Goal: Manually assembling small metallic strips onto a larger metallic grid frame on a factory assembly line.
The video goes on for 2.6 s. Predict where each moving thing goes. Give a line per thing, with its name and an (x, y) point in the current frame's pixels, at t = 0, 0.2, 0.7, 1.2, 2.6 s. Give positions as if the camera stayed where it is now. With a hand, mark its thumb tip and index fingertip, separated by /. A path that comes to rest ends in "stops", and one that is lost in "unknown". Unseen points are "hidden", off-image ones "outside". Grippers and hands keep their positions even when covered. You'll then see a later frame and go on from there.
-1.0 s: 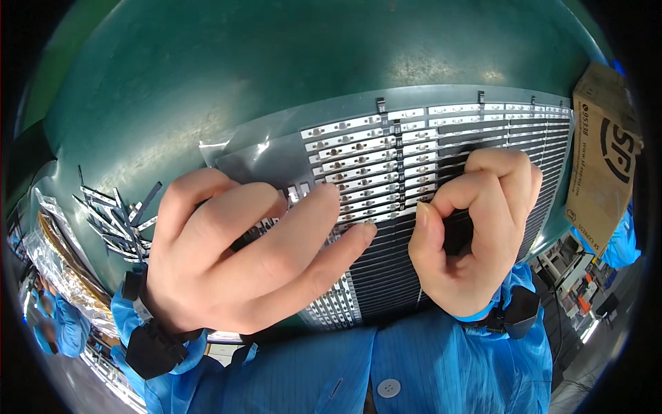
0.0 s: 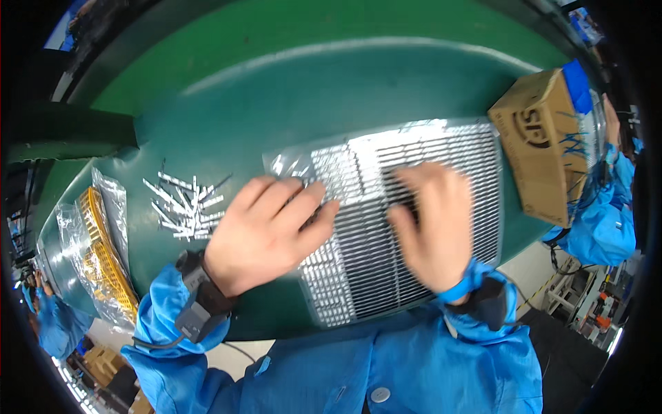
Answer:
left hand: (301, 229)/(328, 208) (301, 238)/(322, 214) (217, 230)/(209, 218) (198, 222)/(190, 212) (268, 291)/(255, 276)
right hand: (393, 215)/(398, 179) (356, 250)/(348, 197) (350, 248)/(351, 193) (378, 246)/(381, 189) (359, 308)/(346, 288)

